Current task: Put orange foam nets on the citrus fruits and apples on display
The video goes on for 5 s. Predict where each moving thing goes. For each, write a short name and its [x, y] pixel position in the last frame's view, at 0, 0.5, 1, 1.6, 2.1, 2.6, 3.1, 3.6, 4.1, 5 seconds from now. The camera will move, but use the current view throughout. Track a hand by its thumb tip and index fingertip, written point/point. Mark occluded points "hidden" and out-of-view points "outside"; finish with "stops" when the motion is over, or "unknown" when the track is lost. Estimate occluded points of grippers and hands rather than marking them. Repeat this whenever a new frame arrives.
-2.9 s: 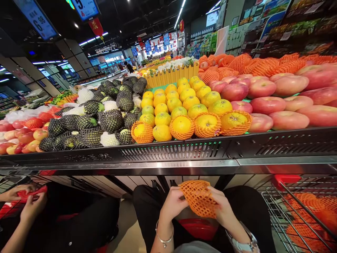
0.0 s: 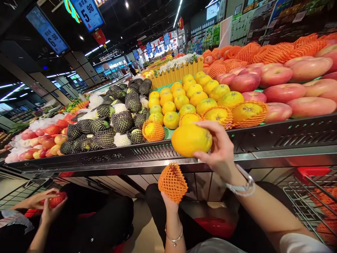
orange foam net: hidden [186, 183] [187, 186] [187, 182] [191, 176] [200, 179] [198, 191] [185, 177] [191, 181] [169, 126]
yellow citrus fruit: [191, 140] [199, 173] [193, 178] [189, 177] [192, 175] [201, 178] [199, 190] [186, 177] [192, 181] [170, 125]
right hand: [193, 151]/[197, 126] [202, 182]/[202, 163] [204, 183]/[198, 163] [208, 173]/[208, 177] [200, 173]/[197, 163] [210, 175]/[206, 164] [205, 171]/[194, 168] [190, 191]/[189, 168] [189, 196]/[192, 166] [207, 174]/[204, 160]

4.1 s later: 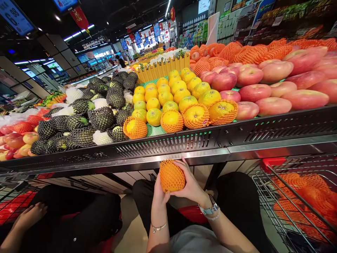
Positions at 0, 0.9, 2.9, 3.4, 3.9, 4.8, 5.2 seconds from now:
orange foam net: [172, 176] [151, 123] stops
yellow citrus fruit: [172, 176] [151, 123] [150, 121] stops
orange foam net: hidden hidden hidden hidden [309, 127] [216, 185] [212, 190]
left hand: [158, 168]/[168, 166] [158, 130]/[147, 111] [171, 182]/[173, 179] [177, 189]/[177, 183] [179, 180]/[181, 177] [201, 185]/[193, 180] [209, 191]/[207, 201]
right hand: [169, 191]/[172, 162] [185, 170]/[183, 157] unknown

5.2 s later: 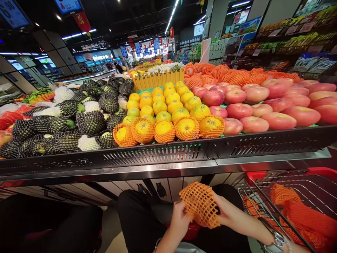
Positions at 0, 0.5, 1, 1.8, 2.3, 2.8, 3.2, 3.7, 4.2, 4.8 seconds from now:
orange foam net: [200, 204] [143, 155] [145, 131] [119, 128] [136, 146] [159, 172] [152, 182] [157, 183] [164, 177] [184, 171]
yellow citrus fruit: [148, 119] [148, 119] [151, 112] [160, 94] [175, 131] [170, 164] [155, 172] [157, 173] [163, 177] [186, 171]
left hand: [198, 206]/[195, 217] [150, 162]/[134, 144] [147, 139]/[145, 134] [117, 130]/[117, 121] unknown
right hand: [205, 218]/[193, 193] [173, 126]/[161, 122] [147, 127]/[140, 122] [150, 113]/[150, 80] [164, 151]/[180, 116] [171, 188]/[163, 149] [163, 186]/[161, 160] [173, 175]/[175, 177] [178, 162]/[182, 151] [189, 184]/[195, 159]

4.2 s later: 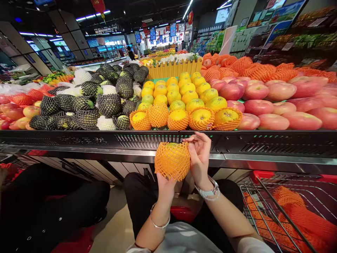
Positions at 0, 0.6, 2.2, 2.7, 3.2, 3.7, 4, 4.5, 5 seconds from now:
orange foam net: [172, 161] [192, 158] [163, 96] stops
yellow citrus fruit: [173, 160] [195, 157] [163, 96] stops
orange foam net with sticker: hidden hidden hidden hidden [257, 153] [210, 170] [215, 170] [218, 172] [225, 178]
left hand: [177, 171]/[161, 152] [170, 177]/[156, 148] [152, 168]/[158, 169] [154, 162]/[156, 162] [162, 167]/[162, 167] [208, 177]/[207, 176] [210, 176]/[214, 170] [221, 184]/[224, 177] [228, 193]/[231, 186]
right hand: [192, 145]/[196, 136] [199, 166]/[206, 147] unknown

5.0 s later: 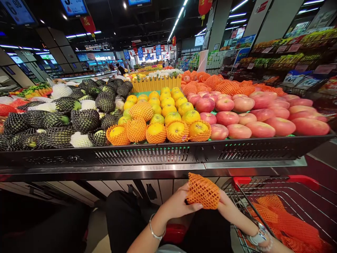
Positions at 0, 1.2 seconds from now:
orange foam net with sticker: [203, 191] [207, 178]
left hand: [205, 208]/[209, 199] [208, 110]/[193, 113]
right hand: [203, 193]/[200, 199] [204, 186]/[200, 177]

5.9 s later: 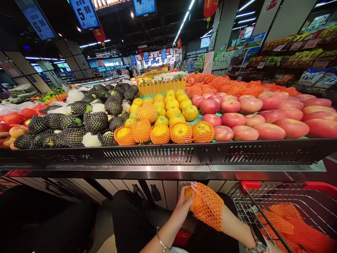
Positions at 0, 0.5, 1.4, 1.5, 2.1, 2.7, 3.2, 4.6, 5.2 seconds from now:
orange foam net with sticker: [207, 206] [205, 202] [195, 195] [194, 192] [187, 189] [192, 190] [195, 199] [195, 191] [197, 201]
yellow citrus fruit: [192, 197] [192, 195] [193, 194] [192, 191] [186, 188] [192, 189] [195, 199] [193, 191] [196, 200]
left hand: [193, 193]/[193, 189] [196, 199]/[191, 188] [182, 183]/[193, 185] [180, 182]/[195, 186] [172, 182]/[188, 184] [180, 183]/[192, 185] [187, 188]/[192, 183] [183, 192]/[187, 183] [190, 198]/[193, 186]
right hand: [196, 205]/[190, 187] [204, 204]/[196, 201] [204, 195]/[198, 193] [208, 197]/[201, 193] [200, 211]/[193, 208] [201, 214]/[198, 215] [210, 206]/[201, 196] [210, 198]/[211, 200] [207, 209]/[200, 192]

